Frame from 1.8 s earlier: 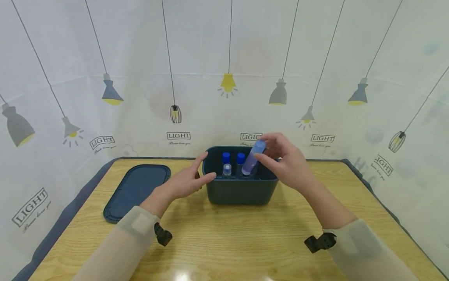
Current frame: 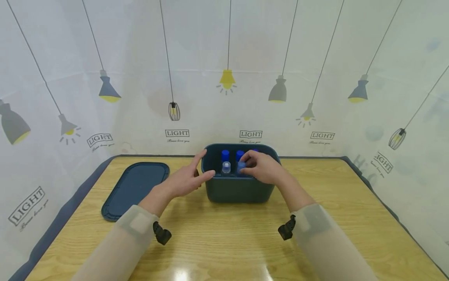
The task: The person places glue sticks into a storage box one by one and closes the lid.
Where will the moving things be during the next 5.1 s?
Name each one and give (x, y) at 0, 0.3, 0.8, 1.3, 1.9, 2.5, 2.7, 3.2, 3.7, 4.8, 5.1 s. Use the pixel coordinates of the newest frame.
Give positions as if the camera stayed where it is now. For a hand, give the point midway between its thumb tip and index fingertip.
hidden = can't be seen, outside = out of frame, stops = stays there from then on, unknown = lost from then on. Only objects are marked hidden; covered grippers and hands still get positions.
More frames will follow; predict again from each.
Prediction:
left hand: (212, 160) (212, 160) (212, 160) (212, 160) (212, 160) (212, 160) (212, 160) (212, 160) (197, 157) (115, 194) (111, 198)
right hand: (240, 166) (240, 166) (240, 164) (240, 163) (243, 157) (260, 153) (268, 155) (273, 163) stops

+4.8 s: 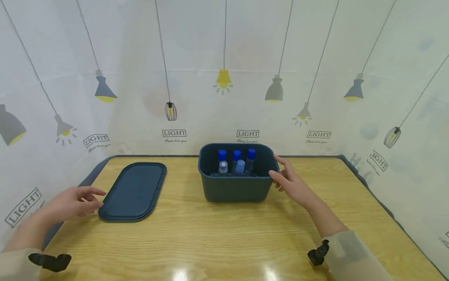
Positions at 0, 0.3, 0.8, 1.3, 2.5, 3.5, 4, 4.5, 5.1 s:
dark blue storage box lid: (134, 190) (134, 190) (134, 190) (134, 191) (129, 186) (140, 183) (148, 172) (168, 142) (211, 130)
left hand: (112, 194) (108, 198) (113, 198) (112, 197) (108, 186) (121, 169) (128, 157) (144, 135) (188, 121)

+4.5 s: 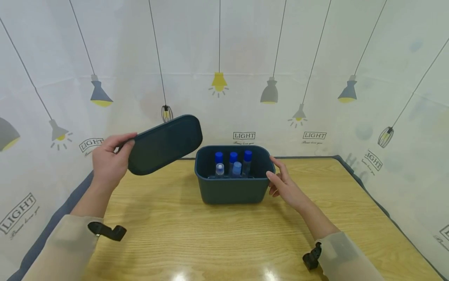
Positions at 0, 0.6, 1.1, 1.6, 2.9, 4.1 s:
dark blue storage box lid: (163, 144) (206, 132) (229, 136) (233, 142) (235, 160) (235, 161)
left hand: (140, 138) (184, 124) (205, 129) (212, 139) (208, 177) (207, 162)
right hand: (268, 163) (268, 162) (267, 162) (268, 142) (267, 172) (266, 162)

